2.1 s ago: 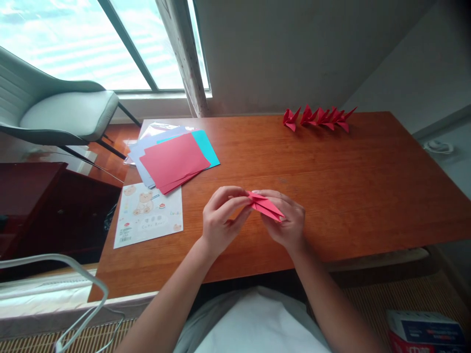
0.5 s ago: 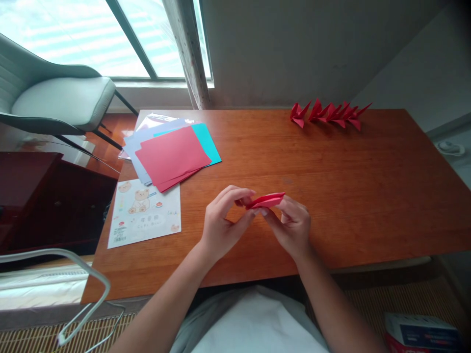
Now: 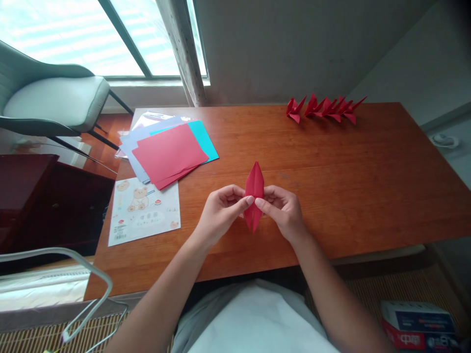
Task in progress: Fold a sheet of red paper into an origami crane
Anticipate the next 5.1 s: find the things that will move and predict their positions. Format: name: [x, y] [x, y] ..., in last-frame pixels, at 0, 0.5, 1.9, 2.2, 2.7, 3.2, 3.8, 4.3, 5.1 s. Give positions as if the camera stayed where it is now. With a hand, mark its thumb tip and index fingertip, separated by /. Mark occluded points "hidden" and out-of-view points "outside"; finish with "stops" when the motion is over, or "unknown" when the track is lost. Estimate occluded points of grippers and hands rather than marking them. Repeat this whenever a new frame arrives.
folded red origami paper: [255, 196] [256, 197] [267, 189] [269, 188] [264, 189] [269, 185] stops
left hand: [258, 200]/[250, 202] [262, 204]/[254, 207] [266, 212]/[263, 212] [268, 214]/[264, 212] [267, 212]/[264, 212] [259, 205]/[253, 200] [260, 207]/[257, 204] [264, 206]/[258, 206] [266, 205]/[256, 203]
right hand: [255, 201]/[254, 199] [258, 195]/[259, 200] [273, 186]/[272, 190] [275, 185]/[273, 189] [268, 189]/[266, 191] [274, 184]/[273, 190] stops

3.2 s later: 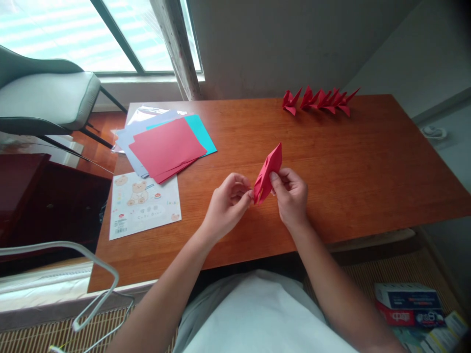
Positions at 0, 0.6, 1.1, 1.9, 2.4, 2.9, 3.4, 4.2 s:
folded red origami paper: [267, 175] [269, 171] [270, 171] [270, 172] [266, 173] [259, 178] [254, 182] [257, 192]
right hand: [272, 174]/[271, 179] [272, 175]/[270, 180] [274, 173]/[272, 180] [274, 172]/[273, 180] [268, 174]/[267, 181] [261, 180]/[259, 183] [256, 185]/[254, 188] [256, 186]/[258, 192]

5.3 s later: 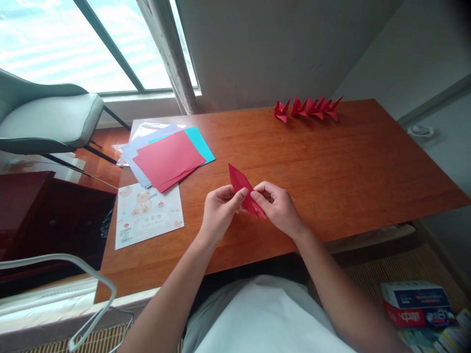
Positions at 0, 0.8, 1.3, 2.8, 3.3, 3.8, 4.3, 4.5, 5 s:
left hand: [250, 189]/[248, 200] [243, 185]/[237, 205] [245, 186]/[239, 204] [257, 196]/[258, 194] [254, 195]/[254, 194] [251, 192]/[253, 189] stops
right hand: [251, 193]/[253, 200] [241, 204]/[244, 209] [243, 203]/[245, 209] [256, 189]/[256, 186] [251, 180]/[249, 179] [250, 189]/[245, 185] [251, 188]/[241, 185] stops

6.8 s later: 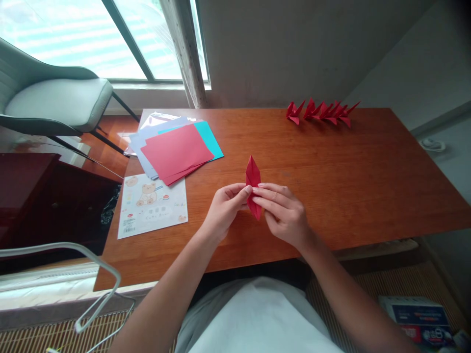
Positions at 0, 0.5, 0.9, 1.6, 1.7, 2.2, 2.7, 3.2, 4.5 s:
folded red origami paper: [253, 187] [255, 186] [255, 188] [258, 187] [256, 186] [261, 190] [258, 184] [257, 183] [253, 204]
left hand: [256, 188]/[261, 190] [259, 189]/[262, 189] [265, 196]/[261, 189] [258, 188]/[259, 194] [257, 187]/[259, 197] [257, 187]/[263, 189] [259, 190]/[256, 189] [260, 190]/[261, 188] [259, 194]/[261, 192]
right hand: [267, 206]/[252, 202] [259, 188]/[260, 188] [260, 188]/[260, 188] [262, 191]/[263, 188] [264, 192]/[262, 183] [265, 187]/[263, 186] [262, 189]/[263, 187] [262, 189]/[260, 186] [257, 203]/[243, 199]

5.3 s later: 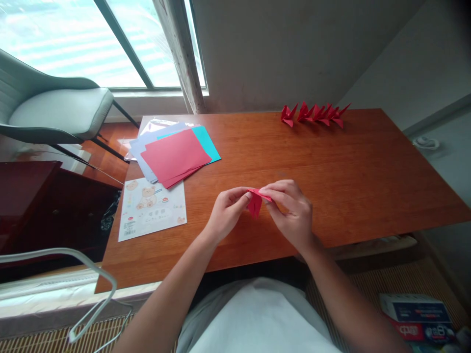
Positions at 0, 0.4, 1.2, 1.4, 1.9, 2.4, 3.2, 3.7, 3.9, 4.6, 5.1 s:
left hand: [257, 193]/[263, 195] [255, 193]/[262, 202] [252, 189]/[257, 193] [245, 187]/[254, 189] [254, 190]/[257, 185] [257, 194]/[260, 184] [257, 196]/[261, 189] [257, 196]/[261, 190] [257, 197]/[261, 191] [257, 198]/[263, 193] [260, 203]/[263, 191]
right hand: [266, 198]/[257, 195] [265, 185]/[258, 184] [256, 208]/[243, 204] [255, 206]/[241, 203] [261, 193]/[260, 186] [258, 191]/[261, 185] [264, 193]/[264, 189] [264, 194]/[264, 190] [259, 195]/[261, 190] [262, 195]/[260, 193] [265, 198]/[262, 197]

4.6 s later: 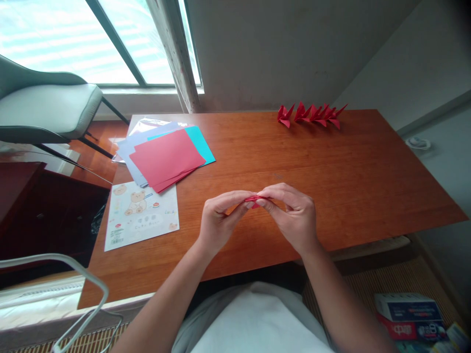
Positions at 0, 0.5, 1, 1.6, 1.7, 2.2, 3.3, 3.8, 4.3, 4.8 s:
folded red origami paper: [255, 200] [255, 201] [256, 207] [258, 210] [257, 211] [258, 205] [254, 204] [250, 200] [253, 198] [252, 193]
left hand: [254, 205]/[259, 199] [256, 209]/[260, 198] [256, 214]/[260, 207] [257, 216]/[264, 212] [257, 216]/[262, 213] [256, 208]/[258, 201] [256, 198]/[249, 206] [253, 196]/[246, 207] [260, 202]/[252, 207] [260, 204]/[253, 208]
right hand: [259, 201]/[256, 199] [262, 205]/[259, 204] [263, 210]/[259, 209] [262, 213]/[261, 216] [262, 213]/[261, 216] [261, 204]/[263, 204] [257, 197]/[256, 200] [256, 196]/[252, 202] [255, 198]/[254, 200] [253, 199]/[252, 202]

